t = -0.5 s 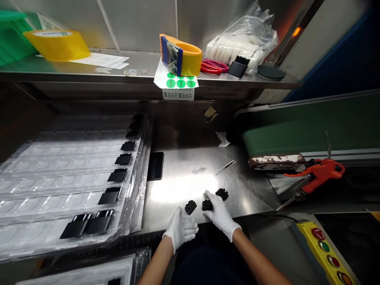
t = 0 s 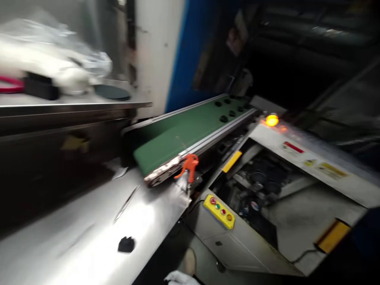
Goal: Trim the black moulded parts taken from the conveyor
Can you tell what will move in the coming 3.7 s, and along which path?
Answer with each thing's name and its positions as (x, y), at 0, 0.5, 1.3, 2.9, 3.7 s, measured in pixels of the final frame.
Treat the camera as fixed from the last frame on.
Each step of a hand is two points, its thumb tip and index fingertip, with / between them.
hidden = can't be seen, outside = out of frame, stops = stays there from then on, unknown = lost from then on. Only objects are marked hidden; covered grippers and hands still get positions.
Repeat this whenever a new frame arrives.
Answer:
black moulded part: (228, 223) (285, 185) hidden hidden hidden
black moulded part: (126, 245) (126, 245) (126, 245) (126, 245) (120, 279)
right hand: outside (284, 185)/(283, 181) (262, 166)/(261, 170) (198, 230)/(196, 232) outside

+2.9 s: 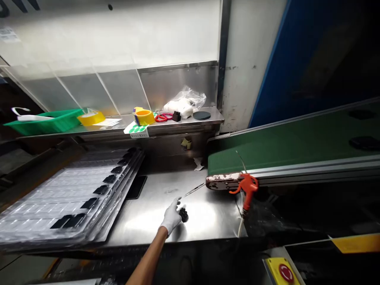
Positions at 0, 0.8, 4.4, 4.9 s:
black moulded part: (183, 215) (169, 216) (178, 224) (176, 222)
orange air blow gun: (248, 187) (248, 187) hidden (253, 171)
left hand: (186, 207)/(183, 200) (160, 216)/(161, 195) (185, 224)/(176, 225) (174, 214)/(183, 214)
right hand: (226, 251)/(225, 252) (157, 214)/(160, 217) unknown

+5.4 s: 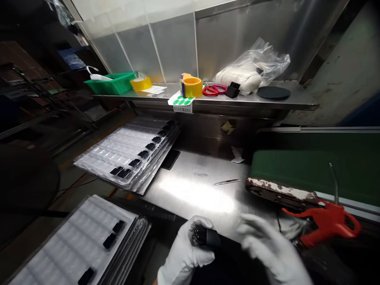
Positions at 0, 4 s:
left hand: (221, 264)/(211, 232) outside
right hand: (249, 242)/(242, 222) outside

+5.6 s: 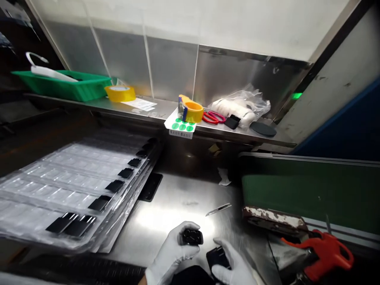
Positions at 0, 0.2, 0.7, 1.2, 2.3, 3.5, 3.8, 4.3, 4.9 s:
black moulded part: hidden (218, 264) outside outside (200, 282) (205, 247) (215, 247) (212, 246) (208, 244)
black moulded part: (192, 237) (179, 260) outside outside outside (172, 262) (168, 249) (161, 243) (177, 258)
left hand: (202, 253)/(201, 234) (189, 278)/(188, 252) outside/(155, 266) outside/(167, 256) outside/(165, 284) (177, 277)/(177, 261) (168, 262)/(164, 268) (162, 250)/(164, 251) (165, 282)/(181, 237)

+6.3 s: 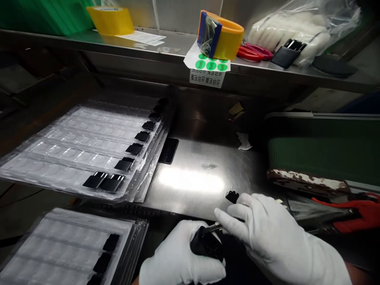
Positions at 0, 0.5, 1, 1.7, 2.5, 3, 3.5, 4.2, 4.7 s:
metal trimming knife: (216, 227) (221, 233) (205, 208) (216, 241) (210, 245) (234, 193) (242, 183) stops
black moulded part: (207, 243) (208, 254) (196, 236) (206, 244) (207, 249) (201, 219) (214, 193) hidden hidden
left hand: (218, 274)/(223, 266) outside/(218, 283) (216, 255)/(214, 248) outside/(224, 247) (232, 281)/(223, 240) (211, 225)/(207, 218) (211, 189)/(213, 202) (218, 188)/(224, 190) unknown
right hand: (238, 226)/(218, 218) (239, 228)/(223, 232) (203, 227)/(202, 218) (227, 245)/(219, 219) (216, 247)/(217, 227) (239, 195)/(232, 199) (228, 197)/(231, 182) (231, 202)/(233, 185) (229, 200)/(230, 182)

